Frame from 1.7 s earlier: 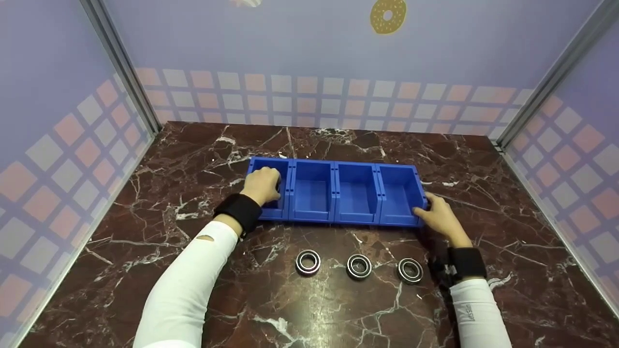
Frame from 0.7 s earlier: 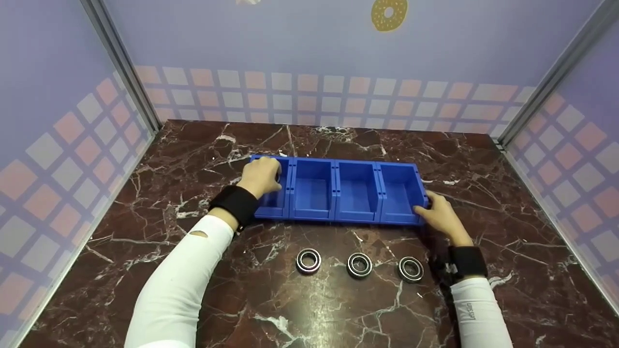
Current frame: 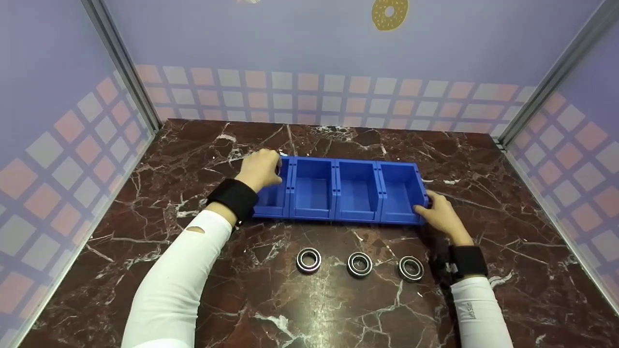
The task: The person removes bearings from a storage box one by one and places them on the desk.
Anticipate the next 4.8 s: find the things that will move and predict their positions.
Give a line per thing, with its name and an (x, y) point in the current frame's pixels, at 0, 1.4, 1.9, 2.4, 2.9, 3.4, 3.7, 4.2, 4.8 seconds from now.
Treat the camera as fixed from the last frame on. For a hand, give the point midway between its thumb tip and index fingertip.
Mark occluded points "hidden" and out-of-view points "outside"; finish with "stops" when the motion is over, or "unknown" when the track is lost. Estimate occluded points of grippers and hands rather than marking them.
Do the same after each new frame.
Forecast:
black and steel ball bearing: (277, 168) (274, 168) (272, 169) (270, 172) (269, 175) (267, 181) (266, 185) (266, 193) (264, 202)
left hand: (275, 170) (273, 169) (271, 169) (271, 171) (268, 175) (267, 180) (267, 184) (266, 193) (263, 202)

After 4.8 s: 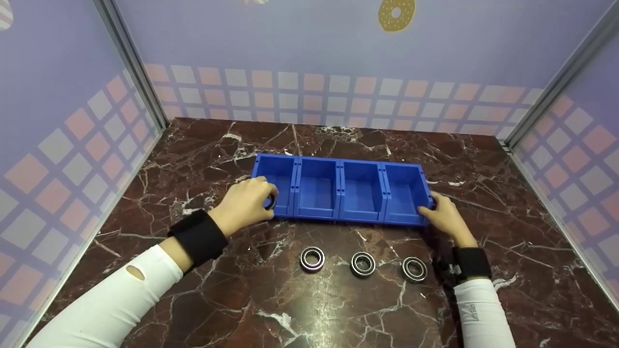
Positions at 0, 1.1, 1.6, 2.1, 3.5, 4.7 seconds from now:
black and steel ball bearing: (269, 201) (267, 224) (268, 236) (267, 244) (265, 254) (264, 255)
left hand: (268, 200) (268, 224) (266, 237) (267, 244) (266, 253) (267, 253)

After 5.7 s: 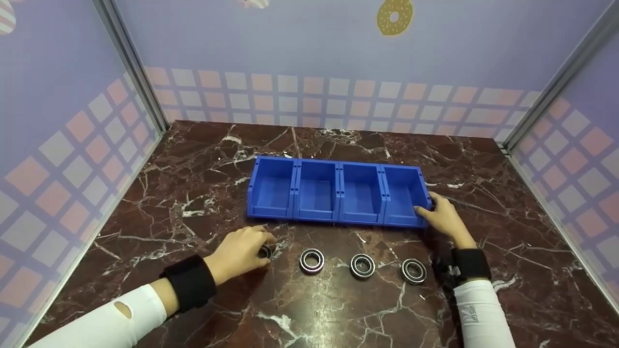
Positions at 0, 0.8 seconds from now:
left hand: (268, 247) (274, 217)
right hand: (415, 197) (416, 185)

